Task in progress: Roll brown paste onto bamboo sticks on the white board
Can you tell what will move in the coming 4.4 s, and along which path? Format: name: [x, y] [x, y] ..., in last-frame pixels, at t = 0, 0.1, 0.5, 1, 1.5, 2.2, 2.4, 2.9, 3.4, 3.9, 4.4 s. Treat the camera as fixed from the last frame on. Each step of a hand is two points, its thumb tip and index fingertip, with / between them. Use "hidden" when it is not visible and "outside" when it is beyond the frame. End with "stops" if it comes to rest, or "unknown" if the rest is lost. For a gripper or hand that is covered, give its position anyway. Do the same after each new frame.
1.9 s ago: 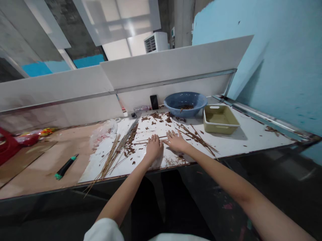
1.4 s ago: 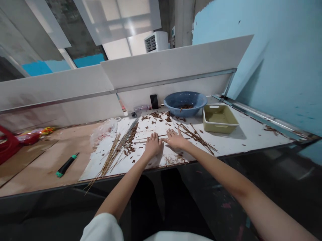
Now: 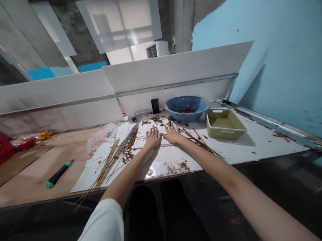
paste-coated bamboo stick: [162, 135] [162, 135] [161, 135] [162, 135] [161, 136] [160, 140] [160, 143] stops
left hand: [160, 133]/[157, 127] [160, 133]/[157, 128] [160, 134]/[157, 128] [161, 133]/[157, 128] [159, 136]/[157, 130] [159, 142]/[157, 134] [159, 147]/[158, 139] [158, 147]/[157, 140] [156, 148]/[157, 141] [156, 147]/[154, 141] [156, 148]/[153, 141]
right hand: [161, 133]/[165, 125] [161, 133]/[165, 125] [161, 133]/[164, 125] [162, 132]/[162, 127] [162, 139]/[159, 134] [161, 144]/[157, 137] [165, 151]/[158, 145] [162, 154]/[158, 145] [165, 153]/[158, 147] [161, 155]/[158, 144] [161, 153]/[159, 145]

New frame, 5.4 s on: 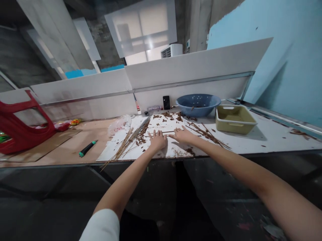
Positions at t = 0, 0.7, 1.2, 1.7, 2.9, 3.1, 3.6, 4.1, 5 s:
right hand: [170, 139]/[170, 132] [173, 136]/[170, 132] [171, 136]/[170, 132] [170, 137]/[170, 130] [173, 140]/[168, 135] [171, 135]/[168, 131] [170, 136]/[167, 130] [169, 131]/[169, 127] [168, 133]/[170, 128]

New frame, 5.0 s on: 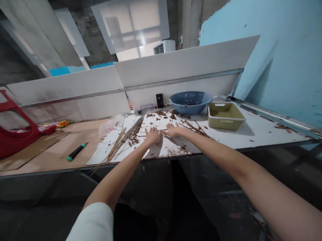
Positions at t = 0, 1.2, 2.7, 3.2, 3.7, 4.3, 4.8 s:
right hand: [162, 133]/[164, 127] [164, 138]/[164, 130] [166, 140]/[168, 131] [166, 141]/[166, 133] unknown

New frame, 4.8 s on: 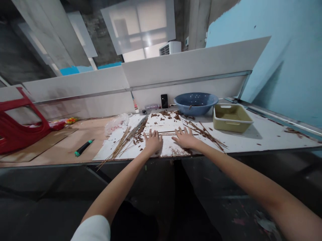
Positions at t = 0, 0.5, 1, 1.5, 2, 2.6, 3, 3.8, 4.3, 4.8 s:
left hand: [161, 136]/[159, 131] [161, 137]/[158, 132] [160, 136]/[158, 130] [160, 134]/[158, 127] [160, 134]/[158, 128] [160, 134]/[158, 128] [159, 134]/[158, 128] [163, 134]/[162, 126] [168, 139]/[169, 131] [166, 135]/[167, 129]
right hand: [172, 141]/[173, 133] [175, 134]/[181, 127] [181, 138]/[186, 131] [186, 131]/[190, 123] [185, 131]/[187, 128] [187, 130]/[189, 127] [186, 131]/[187, 129] [182, 132]/[183, 126] [169, 139]/[166, 133] [168, 136]/[168, 131]

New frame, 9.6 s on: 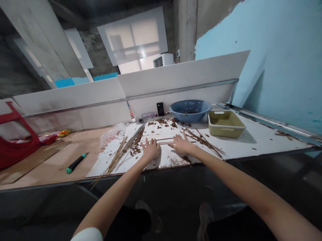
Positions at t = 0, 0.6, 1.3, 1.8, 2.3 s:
left hand: [158, 142]/[156, 138] [158, 143]/[156, 138] [158, 139]/[156, 136] [166, 141]/[164, 136] [163, 139]/[163, 134]

